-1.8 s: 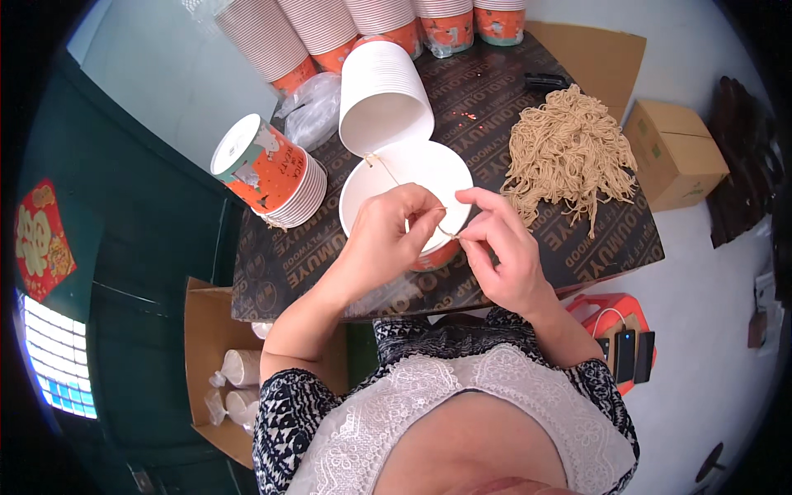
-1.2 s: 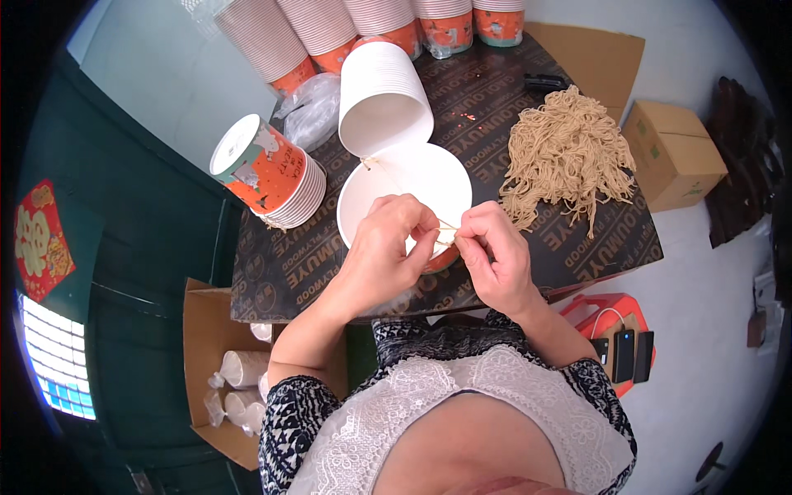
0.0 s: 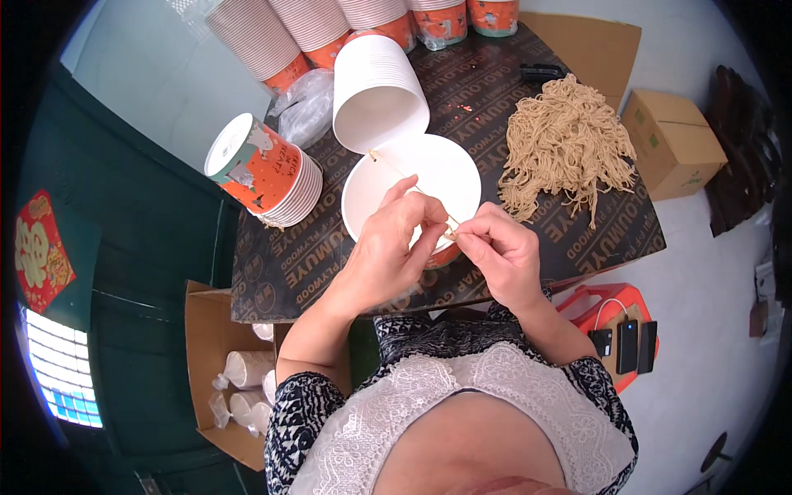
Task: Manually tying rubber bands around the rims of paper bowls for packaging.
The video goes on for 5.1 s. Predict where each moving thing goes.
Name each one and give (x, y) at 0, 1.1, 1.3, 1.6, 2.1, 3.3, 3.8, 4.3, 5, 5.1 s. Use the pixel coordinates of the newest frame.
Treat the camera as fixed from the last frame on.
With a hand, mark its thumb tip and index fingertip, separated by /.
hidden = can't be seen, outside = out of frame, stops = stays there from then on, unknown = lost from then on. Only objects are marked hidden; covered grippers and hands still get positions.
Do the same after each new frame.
orange and teal paper bucket: (412, 197) (417, 195) (417, 195) (276, 258) (149, 215) (236, 155) (254, 162) stops
tan twine string: (421, 192) (487, 183) (488, 181) (329, 325) (205, 230) hidden hidden hidden hidden hidden
left hand: (437, 226)/(439, 222) (348, 186)/(328, 191) (359, 204)/(350, 224) (221, 251)/(216, 259) (166, 184)/(165, 182) (243, 111)/(220, 95) (268, 132)/(256, 124) (345, 116)/(338, 101) (339, 124)/(335, 122) (339, 123)/(334, 122)
right hand: (457, 239)/(457, 236) (511, 219)/(504, 203) (517, 220)/(507, 212) (547, 219)/(537, 218) (542, 200)/(530, 199) (477, 196)/(471, 196) (448, 223)/(443, 221) (451, 218)/(449, 215) (455, 224)/(452, 221) (455, 224)/(452, 221)

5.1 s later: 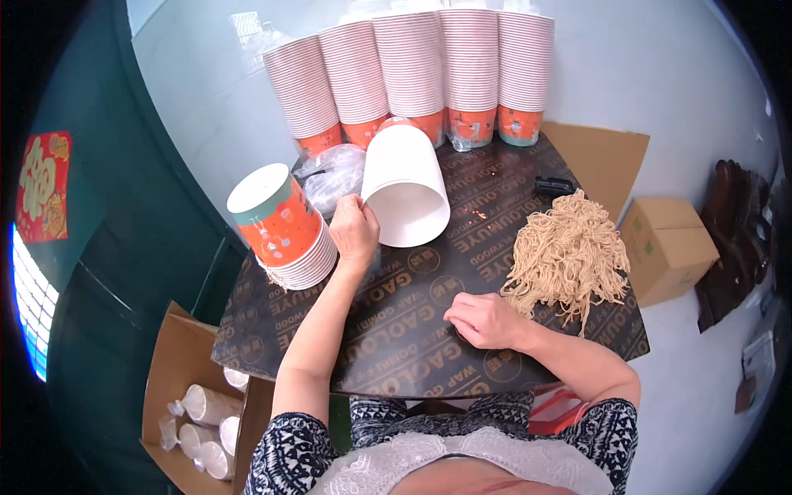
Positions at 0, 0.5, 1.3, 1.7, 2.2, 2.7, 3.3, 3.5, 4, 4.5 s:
orange and teal paper bucket: (406, 213) (404, 215) (406, 222) (391, 245) (397, 259) (399, 277) stops
left hand: (362, 205)/(358, 203) (359, 206)/(354, 207) (362, 234)/(357, 241) (343, 229)/(343, 237) (327, 248)/(334, 254) (304, 255)/(305, 266) (306, 301)/(315, 305) (317, 310)/(326, 316) (405, 360)/(411, 368) (342, 328)/(344, 323)
right hand: (453, 322)/(451, 319) (455, 326)/(452, 323) (453, 328)/(450, 327) (455, 324)/(453, 321) (475, 283)/(476, 279) (516, 261)/(518, 261) (527, 291)/(523, 287) (507, 273)/(508, 270) (500, 270)/(505, 273) (456, 342)/(462, 341)

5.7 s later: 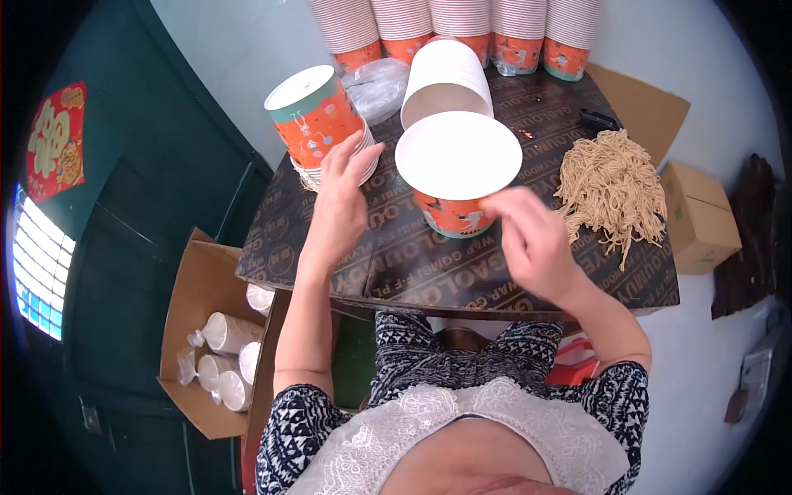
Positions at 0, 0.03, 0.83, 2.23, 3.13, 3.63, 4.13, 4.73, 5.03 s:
orange and teal paper bucket: (459, 172) (459, 172) (443, 194) (438, 190) (437, 192) (437, 192) (443, 188) stops
tan twine string: hidden hidden hidden hidden (556, 224) (542, 204) (499, 253) (481, 252) (482, 251)
left hand: (351, 188)/(375, 152) (356, 185)/(380, 150) (409, 212)/(407, 205) (460, 217)/(454, 227) (518, 95)/(529, 92) (516, 206)/(519, 193) (421, 233)/(428, 215) (418, 241)/(422, 232) (416, 243)/(423, 233)
right hand: (503, 228)/(487, 213) (505, 215)/(490, 197) (484, 217)/(480, 197) (470, 228)/(474, 209) (569, 204)/(559, 185) (550, 212)/(543, 199) (506, 262)/(513, 262) (487, 262)/(494, 264) (488, 260)/(496, 261)

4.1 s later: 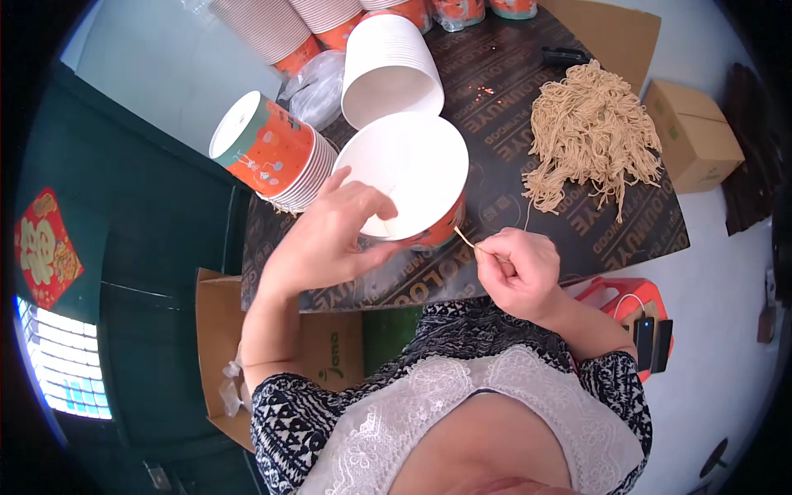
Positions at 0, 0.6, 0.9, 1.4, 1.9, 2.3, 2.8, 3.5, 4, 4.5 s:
orange and teal paper bucket: (402, 182) (403, 185) (402, 186) (402, 185) (396, 182) (380, 186) (382, 192) stops
tan twine string: (470, 243) (452, 244) (453, 242) (448, 232) (442, 221) (434, 210) (446, 208) (450, 179) (444, 190) (441, 190)
left hand: (385, 240)/(387, 221) (387, 246)/(388, 238) (386, 249)/(389, 239) (387, 227)/(408, 195) (421, 225)/(424, 222) (422, 211)/(409, 217) (437, 199)/(434, 208) (443, 198)/(437, 199) (445, 207)/(437, 208) (438, 202)/(429, 196)
right hand: (481, 249)/(486, 250) (462, 252)/(467, 255) (463, 249)/(468, 251) (457, 237)/(462, 240) (451, 222)/(454, 220) (442, 210)/(447, 207) (452, 214)/(456, 216) (477, 189)/(464, 182) (458, 200)/(459, 191) (458, 201)/(458, 192)

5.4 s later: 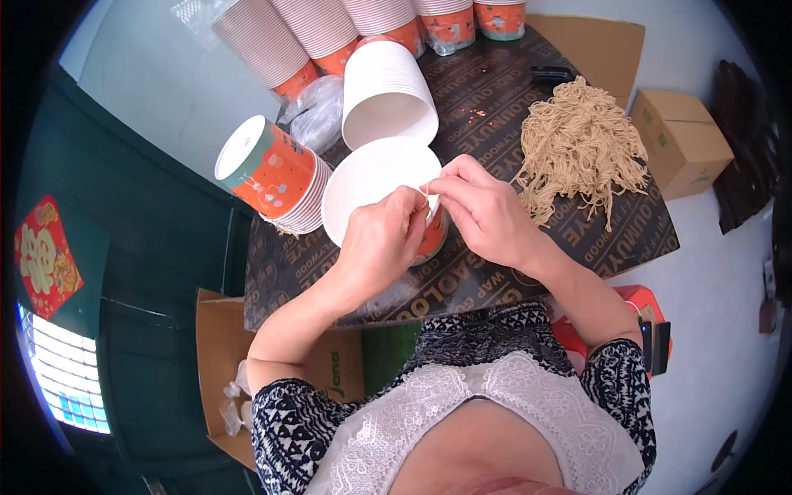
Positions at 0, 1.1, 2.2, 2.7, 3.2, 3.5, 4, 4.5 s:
orange and teal paper bucket: (385, 202) (388, 205) (391, 204) (390, 203) (389, 205) (392, 203) (392, 203) (368, 200)
tan twine string: (428, 198) (434, 208) (440, 216) (443, 220) (438, 225) (452, 228) (457, 243) (427, 280)
left hand: (420, 212)/(416, 207) (426, 221)/(422, 216) (419, 222)/(421, 214) (435, 228)/(426, 221) (424, 223)/(421, 225) (424, 226)/(422, 231) (371, 216)/(388, 215) (294, 237)/(321, 211)
right hand: (446, 201)/(436, 193) (445, 218)/(441, 212) (446, 213)/(446, 217) (442, 213)/(439, 223) (447, 224)/(439, 224) (467, 232)/(464, 220) (480, 253)/(481, 250) (446, 320)/(443, 316)

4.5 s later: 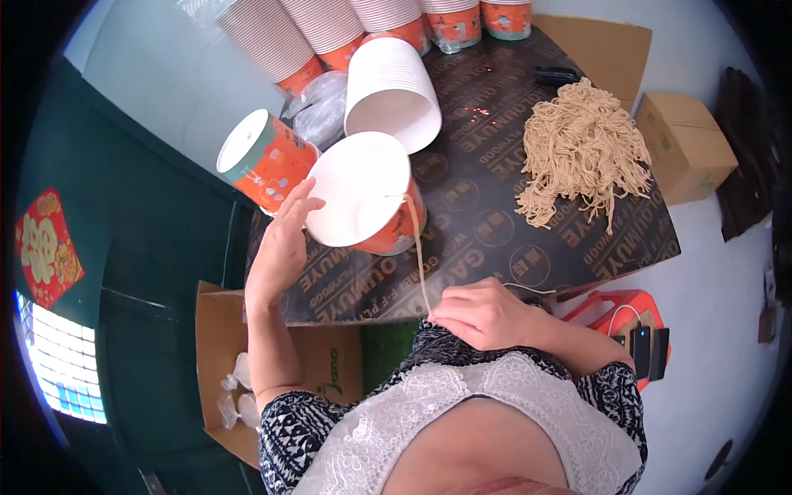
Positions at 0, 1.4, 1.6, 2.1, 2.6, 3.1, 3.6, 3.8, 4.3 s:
orange and teal paper bucket: (366, 197) (420, 192) (422, 173) (425, 175) (424, 173) (409, 158) (411, 156) (412, 156) (419, 154)
tan twine string: (423, 278) hidden hidden (486, 169) (442, 144) (399, 122) (392, 124) (398, 124) (431, 141)
left hand: (293, 233)/(320, 207) (409, 105)/(392, 137) (416, 91)/(404, 123) (429, 98)/(413, 120) (433, 104)/(414, 130) (429, 156)/(435, 157) (437, 171)/(442, 177) (443, 171)/(448, 176) (455, 187)/(449, 191)
right hand: (441, 320)/(439, 316) (480, 157)/(470, 137) (466, 134)/(454, 121) (455, 131)/(450, 123) (451, 141)/(452, 128) (447, 157)/(453, 145) (449, 168)/(454, 153) (454, 168)/(457, 153) (468, 184)/(474, 172)

